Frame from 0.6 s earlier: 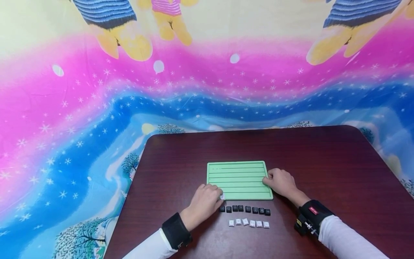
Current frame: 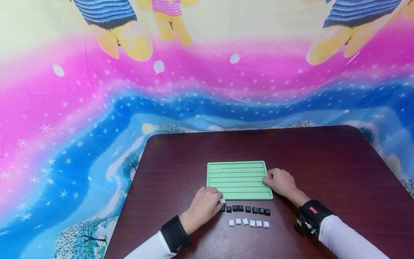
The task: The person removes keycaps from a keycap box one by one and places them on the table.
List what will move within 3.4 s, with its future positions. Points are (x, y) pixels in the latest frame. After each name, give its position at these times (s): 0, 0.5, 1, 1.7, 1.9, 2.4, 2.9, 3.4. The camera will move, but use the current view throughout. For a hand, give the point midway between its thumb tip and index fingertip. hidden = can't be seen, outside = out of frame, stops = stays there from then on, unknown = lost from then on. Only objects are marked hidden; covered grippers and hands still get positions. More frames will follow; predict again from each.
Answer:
white keycap: (223, 201) (223, 205) (224, 210) (224, 214) (224, 215) (224, 219) stops
left hand: (224, 203) (225, 206) (226, 212) (226, 214) (226, 217) (226, 221) stops

